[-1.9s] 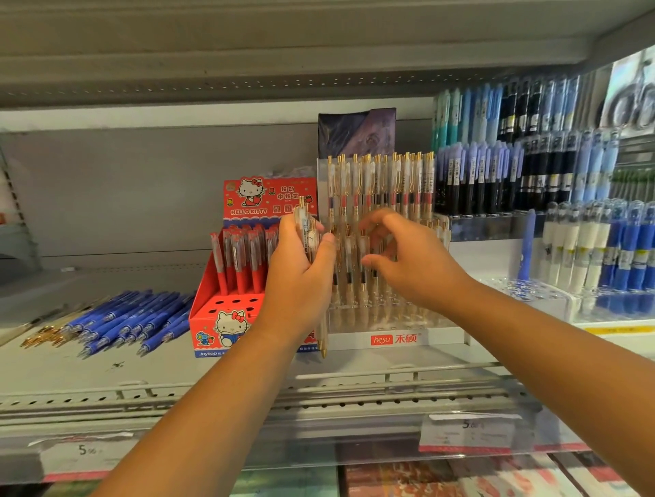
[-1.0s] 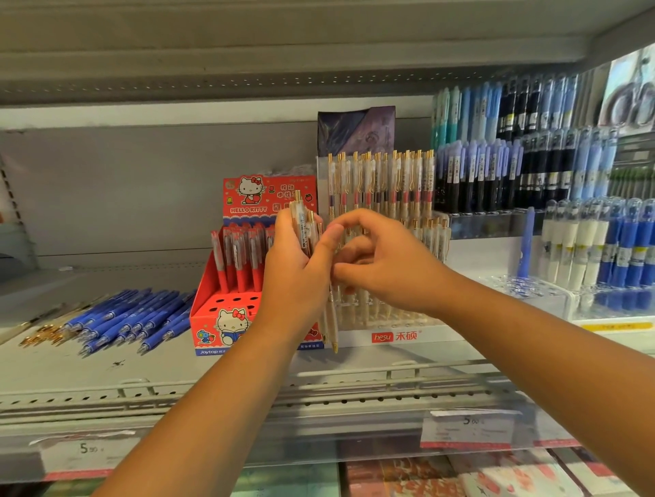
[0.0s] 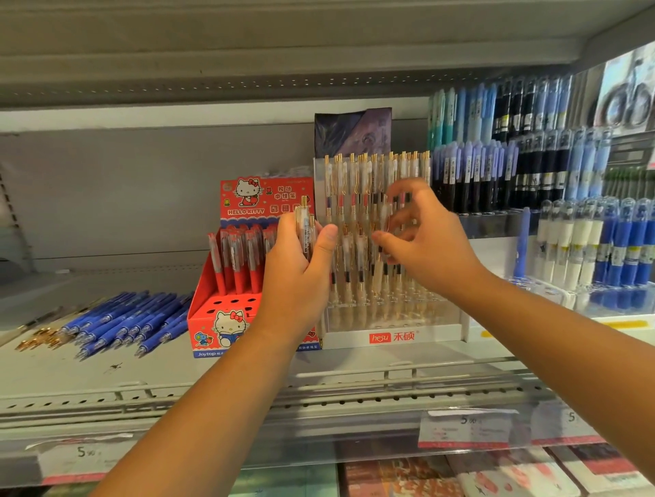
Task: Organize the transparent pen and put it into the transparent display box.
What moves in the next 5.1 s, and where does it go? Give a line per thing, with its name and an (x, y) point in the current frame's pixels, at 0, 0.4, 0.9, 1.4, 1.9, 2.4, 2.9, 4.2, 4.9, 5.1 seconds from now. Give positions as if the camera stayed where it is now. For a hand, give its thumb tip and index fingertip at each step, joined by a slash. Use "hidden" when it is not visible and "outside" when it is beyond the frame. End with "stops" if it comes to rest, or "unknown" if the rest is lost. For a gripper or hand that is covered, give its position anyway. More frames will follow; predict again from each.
small bunch of transparent pens: (306, 236) (307, 237) (308, 238) (313, 237) (313, 236) (325, 234) (327, 236) (359, 247) hidden hidden
transparent pen with gold trim: (381, 246) (375, 272) hidden hidden hidden hidden hidden hidden hidden hidden
transparent pen with gold trim: hidden hidden hidden (331, 283) (374, 250) (393, 241) (388, 270) hidden hidden hidden
transparent pen with gold trim: hidden hidden hidden hidden hidden hidden hidden (397, 240) (404, 263) (401, 272)
left hand: (334, 220)/(332, 213) (332, 223)/(331, 216) (344, 224)/(335, 212) (340, 223)/(342, 213) (320, 256)/(339, 243) (334, 236)/(351, 221) (324, 251)/(338, 252) (361, 253)/(362, 255) (362, 260)/(360, 243) (352, 260)/(354, 248)
right hand: (371, 232)/(386, 192) (365, 257)/(371, 223) (333, 275)/(334, 237) (334, 282)/(327, 277) (367, 244)/(374, 212) (386, 233)/(396, 191) (382, 248)/(388, 229) (404, 208)/(408, 197) (400, 235)/(406, 217) (395, 247)/(405, 234)

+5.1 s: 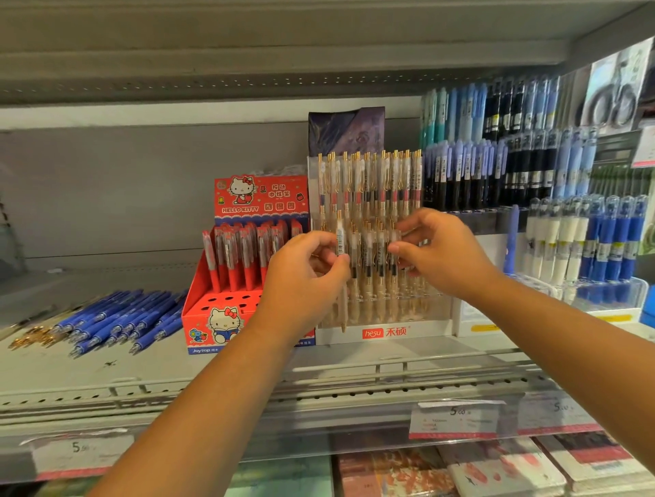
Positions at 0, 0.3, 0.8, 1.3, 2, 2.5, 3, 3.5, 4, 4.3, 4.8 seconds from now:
large bunch of transparent pens: (37, 329) (37, 329) (37, 329) (37, 329) (37, 329) (37, 329) (37, 329) (37, 329) (32, 325) (32, 327) (64, 331)
pile of blue pens: (124, 318) (124, 318) (124, 318) (124, 318) (124, 318) (124, 318) (124, 318) (124, 318) (124, 318) (126, 325) (145, 323)
transparent pen with gold trim: (342, 270) (343, 272) (369, 271) (417, 240) (408, 268) hidden hidden hidden hidden hidden hidden
left hand: (345, 257)/(347, 245) (344, 260)/(348, 247) (362, 262)/(364, 244) (347, 262)/(333, 215) (337, 267)/(330, 217) (244, 291)/(237, 253) outside outside (75, 311)/(33, 326) (71, 311)/(38, 323) (98, 311)/(101, 312)
right hand: (387, 244)/(397, 231) (394, 231)/(400, 212) (359, 244)/(366, 238) (418, 212)/(428, 192) (404, 250)/(408, 227) (300, 270)/(298, 258) (24, 313)/(62, 287) (26, 315)/(56, 296) (70, 316)/(61, 312) (67, 316)/(77, 315) (94, 315)/(105, 318)

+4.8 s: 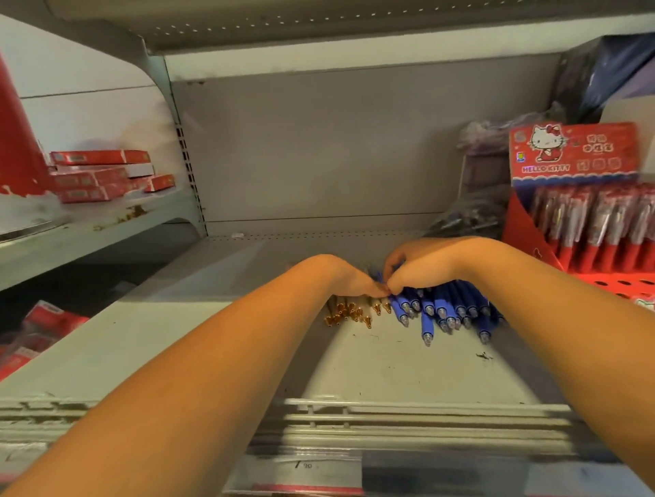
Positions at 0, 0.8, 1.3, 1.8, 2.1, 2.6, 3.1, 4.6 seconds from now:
large bunch of transparent pens: (350, 306) (353, 302) (338, 289) (355, 232) (414, 204) (597, 205) outside outside
left hand: (392, 287)/(358, 285) (383, 298)/(365, 307) (340, 294)/(336, 294) (360, 242)/(365, 235) (431, 206)/(429, 180) (625, 225)/(631, 183) outside outside
right hand: (389, 292)/(390, 294) (391, 289)/(392, 291) (391, 290)/(390, 297) (375, 227)/(369, 237) (433, 196)/(416, 198) outside outside outside

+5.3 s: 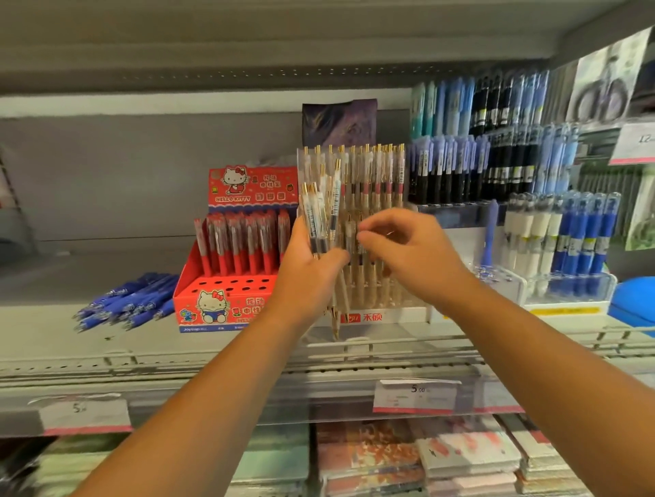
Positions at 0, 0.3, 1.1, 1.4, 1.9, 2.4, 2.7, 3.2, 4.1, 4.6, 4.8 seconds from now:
large bunch of transparent pens: (323, 241) (324, 240) (317, 234) (321, 236) (325, 235) (271, 233) (260, 238) (263, 240) (245, 236) (255, 238) (261, 239)
transparent pen with gold trim: hidden (345, 265) (409, 216) (419, 230) (412, 252) hidden hidden hidden hidden hidden hidden
transparent pen with gold trim: hidden hidden hidden hidden hidden hidden (277, 252) (277, 251) (306, 236) (304, 263) (305, 265)
left hand: (345, 251)/(343, 211) (352, 248)/(320, 200) (339, 246)/(331, 215) (339, 247)/(332, 212) (347, 246)/(337, 213) (293, 252)/(287, 216) (283, 254)/(293, 235) (283, 252)/(292, 228) (268, 246)/(266, 223) (271, 249)/(276, 227) (278, 252)/(285, 228)
right hand: (358, 234)/(354, 229) (337, 243)/(331, 253) (404, 203)/(425, 162) (411, 214)/(431, 182) (410, 233)/(414, 225) (387, 209)/(389, 200) (286, 243)/(280, 242) (287, 246)/(285, 257) (320, 196)/(314, 180) (315, 225)/(308, 224) (315, 225)/(312, 216)

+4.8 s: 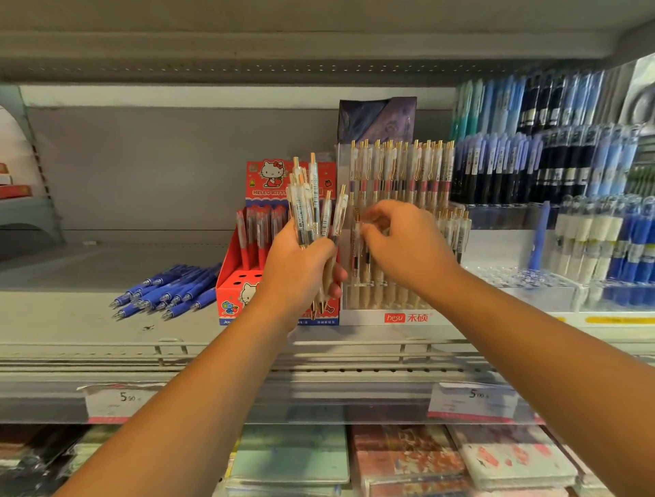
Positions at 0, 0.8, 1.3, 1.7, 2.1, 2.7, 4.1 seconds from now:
large bunch of transparent pens: (313, 232) (311, 232) (314, 232) (322, 235) (328, 235) (333, 241) (337, 244)
transparent pen with gold trim: (334, 238) (369, 239) (378, 233) (371, 259) hidden hidden hidden
transparent pen with gold trim: hidden hidden hidden hidden (350, 246) (391, 243) hidden
left hand: (329, 246)/(338, 221) (331, 235)/(337, 232) (331, 230)/(335, 223) (344, 233)/(346, 230) (351, 236)/(351, 221) (356, 239)/(356, 231) (364, 242)/(370, 240)
right hand: (365, 220)/(359, 211) (377, 207)/(380, 188) (380, 209)/(385, 179) (371, 239)/(370, 211) (367, 223)/(371, 215) (402, 210)/(406, 196) (371, 234)/(364, 230)

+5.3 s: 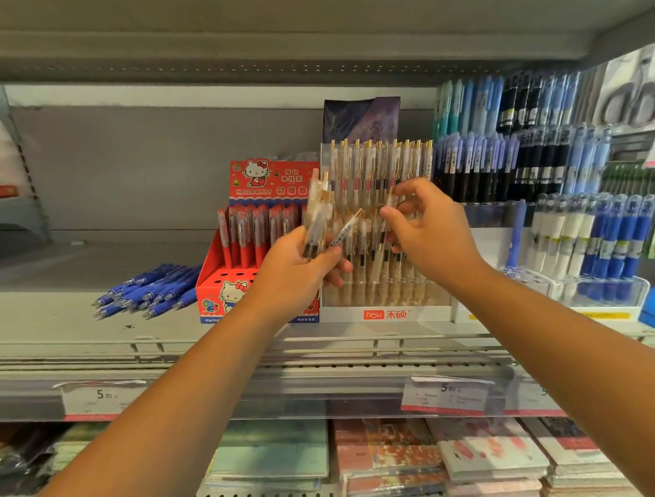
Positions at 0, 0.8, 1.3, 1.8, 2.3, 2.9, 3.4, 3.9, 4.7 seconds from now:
transparent pen with gold trim: (384, 236) (376, 257) hidden hidden hidden hidden hidden hidden hidden
transparent pen with gold trim: (331, 249) (334, 249) (338, 251) (367, 246) (407, 232) (389, 256) hidden hidden hidden
transparent pen with gold trim: hidden hidden hidden hidden hidden (334, 229) (345, 230) (369, 237) (407, 247)
left hand: (337, 246)/(343, 239) (339, 240)/(343, 238) (343, 243)/(348, 235) (333, 238)/(334, 238) (335, 236)/(331, 227) (333, 238)/(338, 235) (345, 240)/(352, 227) (338, 236)/(348, 236) (321, 238)/(338, 240)
right hand: (384, 205)/(390, 190) (371, 234)/(378, 222) (354, 224)/(355, 216) (397, 213)/(399, 210) (420, 195)/(422, 186) (389, 228)/(392, 224) (361, 213)/(375, 189) (383, 215)/(391, 195) (406, 223)/(415, 203)

